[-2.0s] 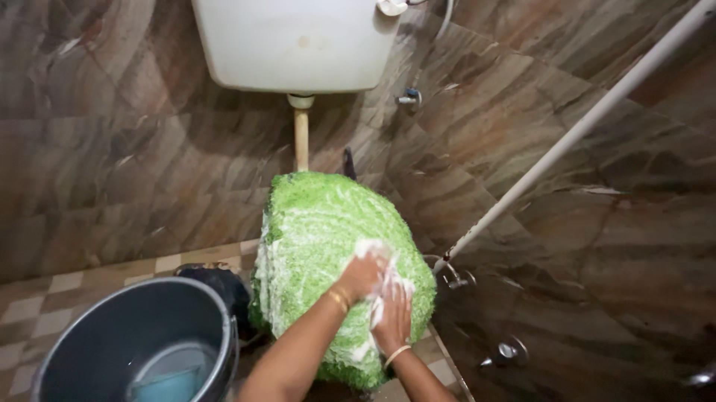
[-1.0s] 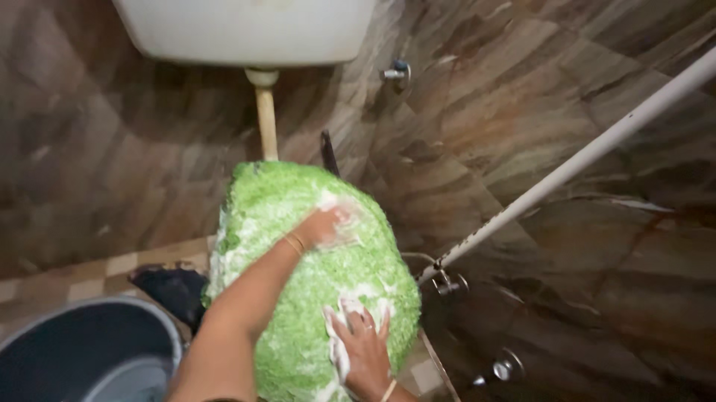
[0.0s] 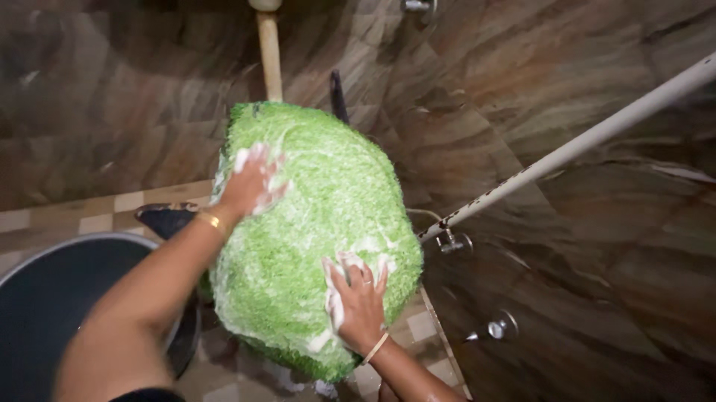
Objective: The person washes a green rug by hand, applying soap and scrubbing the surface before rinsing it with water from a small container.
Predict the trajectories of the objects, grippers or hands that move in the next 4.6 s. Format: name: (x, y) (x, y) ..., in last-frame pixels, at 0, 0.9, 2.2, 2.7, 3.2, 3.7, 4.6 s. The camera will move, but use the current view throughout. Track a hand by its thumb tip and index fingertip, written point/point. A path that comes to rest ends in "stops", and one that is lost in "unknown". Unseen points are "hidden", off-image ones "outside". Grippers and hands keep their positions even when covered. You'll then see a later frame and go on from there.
light green shaggy rug: (318, 234) (316, 228) (317, 226) (310, 223) (318, 219) (315, 226) (316, 226)
left hand: (288, 187)/(284, 155) (324, 256)/(345, 234) (280, 173)/(291, 149) (303, 215)/(317, 191) (302, 275)/(313, 239) (307, 162)/(300, 138) (381, 228)/(380, 209)
right hand: (332, 296)/(327, 259) (330, 296)/(328, 283) (326, 292)/(330, 276) (327, 290)/(332, 266) (328, 284)/(329, 262) (330, 284)/(330, 262) (333, 293)/(335, 276)

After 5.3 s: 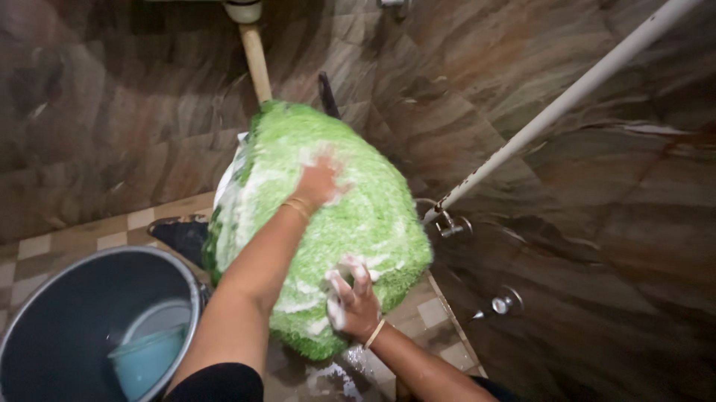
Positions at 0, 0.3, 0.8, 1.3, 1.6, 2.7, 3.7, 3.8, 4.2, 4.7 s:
left hand: (354, 186)/(350, 154) (334, 252)/(342, 218) (304, 269)/(308, 233) (299, 166)/(279, 165) (264, 183)/(246, 164) (314, 230)/(301, 205) (316, 228)/(302, 208) stops
right hand: (331, 296)/(330, 274) (328, 302)/(326, 275) (324, 297)/(319, 272) (323, 297)/(319, 278) (319, 297)/(319, 279) (327, 244)/(336, 221) (345, 212)/(358, 191) (325, 264)/(334, 238) (339, 198)/(354, 177) (319, 273)/(322, 239)

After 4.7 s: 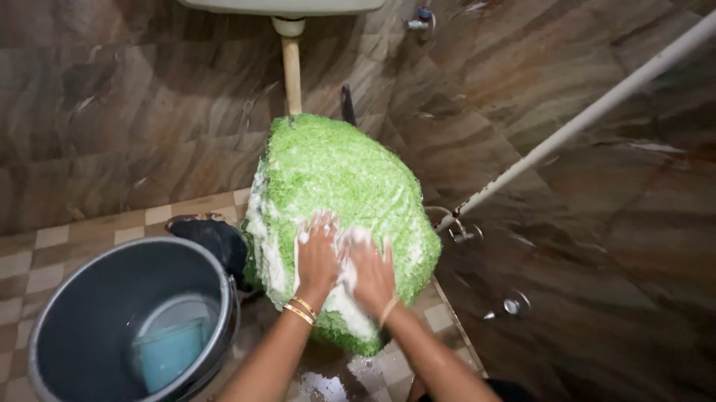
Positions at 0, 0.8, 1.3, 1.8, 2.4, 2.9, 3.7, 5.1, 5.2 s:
light green shaggy rug: (343, 226) (338, 224) (346, 227) (341, 227) (341, 228) (345, 229) (360, 239) (383, 192) (354, 206)
left hand: (348, 236)/(335, 216) (331, 232)/(308, 204) (349, 238)/(318, 211) (352, 238)/(321, 214) (349, 239)/(322, 218) (341, 236)/(321, 220) (365, 250)/(304, 172) (380, 217)/(359, 191) (329, 222)/(324, 208)
right hand: (345, 276)/(349, 243) (318, 265)/(306, 234) (358, 224)/(368, 192) (320, 162)/(325, 138) (418, 203)/(424, 201) (435, 237)/(445, 240) (407, 171)/(402, 153) (406, 177)/(412, 156) (389, 181)/(391, 155)

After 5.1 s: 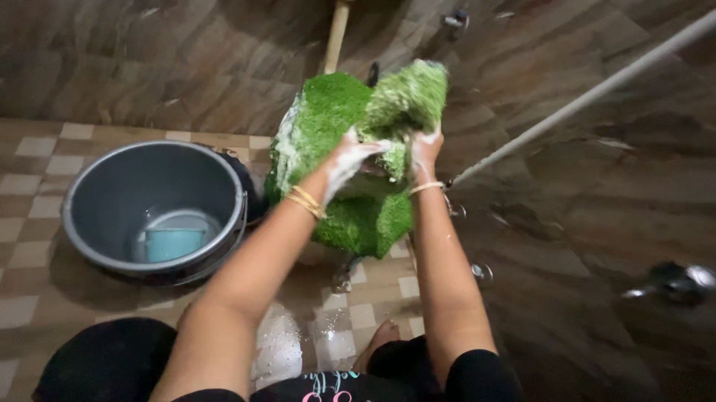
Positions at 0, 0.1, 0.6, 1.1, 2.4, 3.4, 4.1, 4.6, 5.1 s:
light green shaggy rug: (389, 134) (363, 139) (339, 160) (339, 166) (319, 175) (319, 167) (322, 156) (327, 157) (335, 156)
light blue plastic mug: (173, 245) (173, 245) (173, 245) (132, 210) (297, 59) (155, 142) (152, 251) (176, 147) (285, 86)
left hand: (385, 146)/(370, 128) (342, 143)/(339, 135) (164, 193)/(145, 199) (170, 213)/(165, 211) (291, 49)/(293, 40) (157, 129)/(150, 122) (176, 241)/(173, 240) (140, 140)/(136, 142) (279, 81)/(283, 76)
right hand: (410, 128)/(418, 112) (396, 126)/(403, 106) (345, 142)/(354, 115) (341, 151)/(349, 121) (317, 113)/(311, 116) (296, 167)/(306, 125) (301, 150)/(317, 120) (303, 148)/(314, 125) (304, 181)/(298, 160)

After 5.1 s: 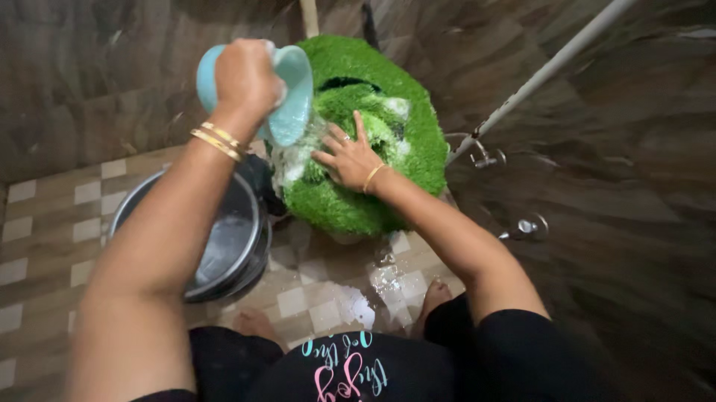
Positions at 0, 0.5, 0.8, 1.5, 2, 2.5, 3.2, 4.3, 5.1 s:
light green shaggy rug: (356, 140) (360, 153) (343, 154) (387, 30) (381, 55) (399, 17) (305, 23) (189, 271) (189, 271)
light blue plastic mug: (263, 93) outside (192, 115) (198, 240) stops
left hand: (267, 76)/(270, 68) (358, 25)/(365, 20) (203, 99)/(198, 89) (376, 123)/(340, 127) (370, 66)/(375, 57) outside/(390, 6) outside (346, 167)/(342, 140) (366, 145)/(362, 115)
right hand: (328, 177)/(317, 154) (352, 168)/(347, 120) (368, 167)/(346, 116) (391, 26)/outside (405, 70)/(389, 73) (412, 33)/(395, 35) (340, 92)/(339, 105) (369, 109)/(379, 86) (422, 232)/(417, 234)

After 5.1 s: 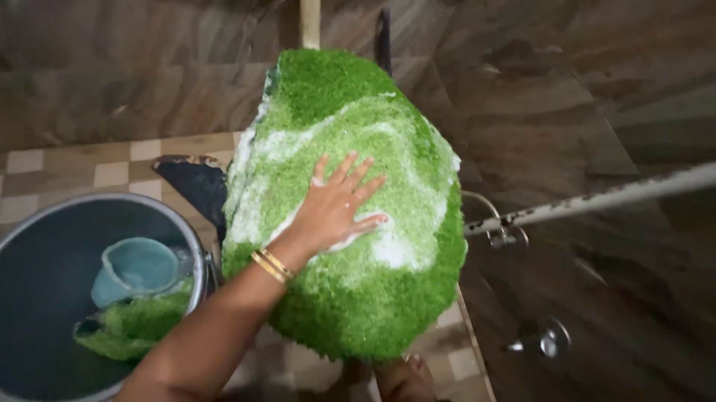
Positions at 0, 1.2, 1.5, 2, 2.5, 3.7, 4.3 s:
light blue plastic mug: (134, 272) (134, 272) (134, 272) (136, 279) (165, 262) hidden (158, 289)
small beige soap bar: hidden (502, 261) (308, 189) (315, 197) (314, 199) (305, 131) (317, 135)
left hand: (384, 222)/(382, 176) (355, 185)/(354, 184) (161, 192)/(143, 192) (144, 251)/(152, 256) (135, 257)/(132, 257) unknown
right hand: (419, 290)/(413, 290) (478, 253)/(500, 244) (294, 202)/(297, 174) (296, 212)/(299, 185) (293, 212)/(296, 188) (288, 141)/(297, 114) (306, 146)/(307, 121)

